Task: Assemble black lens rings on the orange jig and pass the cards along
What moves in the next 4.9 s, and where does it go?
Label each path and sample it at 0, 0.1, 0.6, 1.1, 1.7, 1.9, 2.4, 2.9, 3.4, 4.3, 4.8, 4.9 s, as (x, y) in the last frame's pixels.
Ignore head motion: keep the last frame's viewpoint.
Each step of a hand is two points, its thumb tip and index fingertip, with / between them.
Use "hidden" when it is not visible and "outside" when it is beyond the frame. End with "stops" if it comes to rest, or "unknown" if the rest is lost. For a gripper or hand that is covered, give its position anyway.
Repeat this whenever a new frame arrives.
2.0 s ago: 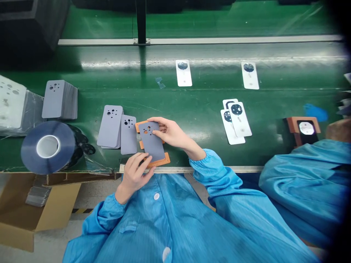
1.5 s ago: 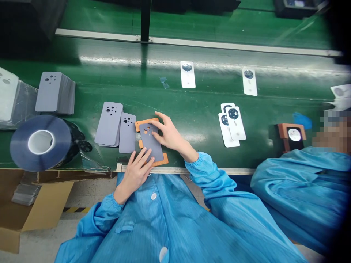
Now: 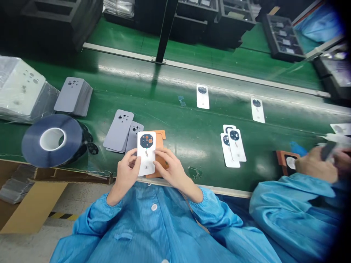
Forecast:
phone back card, gray inside and white outside: (146, 153) (146, 153) (153, 100) (154, 90) (161, 90) stops
black lens ring: hidden hidden hidden hidden hidden hidden hidden (86, 155) (94, 156) (157, 144) stops
left hand: (141, 157)/(139, 150) (140, 156)/(139, 150) (97, 159)/(99, 156) (90, 165)/(93, 162) (98, 157)/(99, 150) (95, 155)/(98, 149) (92, 152)/(95, 151) (83, 154)/(86, 153) (83, 159)/(86, 158) (149, 155)/(149, 148) (154, 155)/(152, 143) (154, 155)/(152, 142)
right hand: (155, 162)/(151, 152) (154, 161)/(153, 150) (152, 107)/(154, 103) (151, 92)/(152, 92) (103, 172)/(95, 161) (99, 169)/(94, 158) (99, 169)/(95, 157) (100, 170)/(96, 155) (112, 156)/(104, 151) (163, 142)/(161, 141) (162, 140)/(159, 138) (162, 140)/(159, 138)

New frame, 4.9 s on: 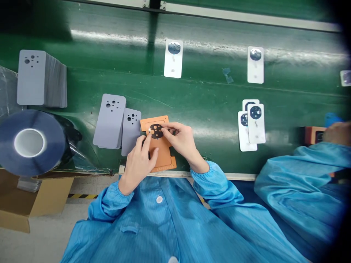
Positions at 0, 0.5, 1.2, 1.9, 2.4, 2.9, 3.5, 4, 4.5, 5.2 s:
phone back card, gray inside and white outside: (131, 130) (131, 130) (131, 130) (130, 131) (158, 133) (157, 142) (158, 142) (159, 141) (160, 143) (148, 146)
black lens ring: (156, 131) (155, 132) (157, 132) (157, 131) hidden hidden hidden hidden hidden (146, 133)
left hand: (155, 148)/(152, 133) (155, 147)/(152, 134) (153, 146)/(151, 134) (130, 153)/(129, 159) (154, 164)/(152, 167) (161, 172)/(164, 156) (159, 170)/(162, 158) (159, 170)/(162, 157) (159, 170)/(159, 156) (139, 152)/(138, 150)
right hand: (163, 130)/(160, 126) (164, 129)/(156, 126) (170, 128)/(164, 124) (175, 130)/(169, 127) (172, 134)/(172, 107) (168, 141)/(163, 121) (164, 143)/(160, 119) (153, 149)/(149, 134) (163, 145)/(160, 133) (156, 159)/(151, 145)

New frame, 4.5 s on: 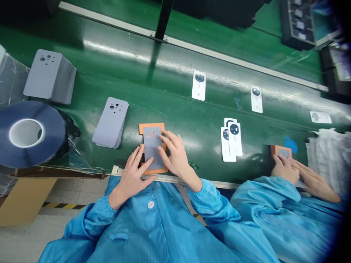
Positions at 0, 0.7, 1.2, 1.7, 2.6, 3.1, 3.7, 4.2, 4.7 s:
phone back card, gray inside and white outside: (154, 148) (142, 150) (156, 84) (161, 82) (171, 78) stops
black lens ring: hidden (141, 137) (156, 71) (161, 70) (172, 69) stops
blue roll of clear film: (27, 133) (27, 133) (27, 133) (27, 133) (35, 139) (26, 136) (28, 133) stops
left hand: (153, 172)/(154, 157) (137, 151)/(135, 151) (97, 154)/(93, 154) (87, 162)/(88, 163) (88, 168)/(96, 168) (85, 165)/(83, 157) (91, 159)/(95, 155) (93, 156)/(94, 149) (87, 158)/(89, 152)
right hand: (158, 148)/(156, 137) (151, 159)/(148, 146) (158, 93)/(159, 87) unknown

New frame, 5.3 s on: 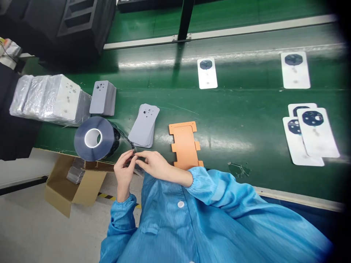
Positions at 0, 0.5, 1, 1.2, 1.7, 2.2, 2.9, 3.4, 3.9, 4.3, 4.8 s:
black lens ring: (134, 150) (134, 149) (134, 153) (134, 152) (119, 157) (165, 156) (184, 136) stops
left hand: (135, 157)/(134, 153) (135, 156)/(133, 153) (132, 156)/(132, 153) (134, 157)/(132, 154) (116, 157)/(117, 157) (155, 153)/(154, 156) (176, 145)/(180, 139) stops
right hand: (137, 161)/(133, 157) (139, 157)/(134, 155) (142, 156)/(136, 157) (143, 156)/(137, 157) (144, 155)/(137, 156) (172, 155)/(166, 152) (189, 133)/(186, 130) (190, 132)/(186, 128) (190, 132)/(184, 130) stops

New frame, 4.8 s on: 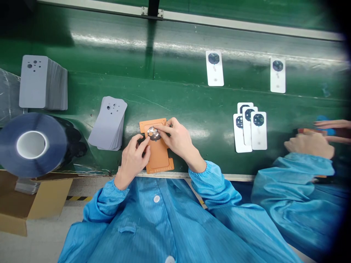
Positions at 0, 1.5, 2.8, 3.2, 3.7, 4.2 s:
phone back card, gray inside and white outside: (108, 123) (99, 121) (158, 148) stops
black lens ring: (154, 133) (158, 139) hidden hidden hidden hidden
left hand: (147, 146)/(149, 137) (87, 142)/(85, 137) (153, 170)/(158, 158) stops
right hand: (160, 130)/(154, 127) (164, 134)/(159, 130) (163, 139)/(158, 124) (161, 144)/(153, 130) (149, 148)/(147, 134) (148, 144)/(146, 134)

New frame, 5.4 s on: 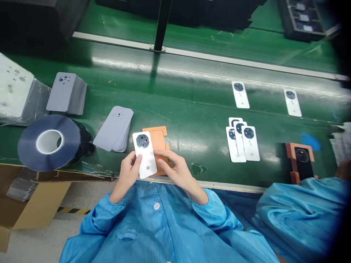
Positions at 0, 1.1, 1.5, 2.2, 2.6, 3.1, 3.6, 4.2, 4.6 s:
phone back card, gray inside and white outside: (145, 154) (148, 82) (163, 84) stops
black lens ring: (143, 141) (147, 74) (160, 76) stops
black lens ring: hidden hidden hidden hidden hidden (83, 166) (119, 160) (157, 141) (155, 138)
blue roll of clear film: (49, 142) (49, 142) (49, 142) (56, 146) (43, 142) stops
left hand: (142, 154)/(143, 159) (81, 170)/(84, 166) (96, 167)/(99, 174) (88, 162)/(95, 160) (69, 167)/(74, 167) (80, 166)/(84, 164) (113, 159)/(115, 158) (145, 147)/(146, 145) (147, 142)/(145, 143)
right hand: (159, 160)/(154, 153) (156, 89)/(157, 88) (133, 112)/(132, 109) (107, 165)/(102, 166) (109, 163)/(103, 164) (107, 164)/(102, 165) (126, 158)/(124, 156) (163, 139)/(161, 138) (162, 137)/(160, 136)

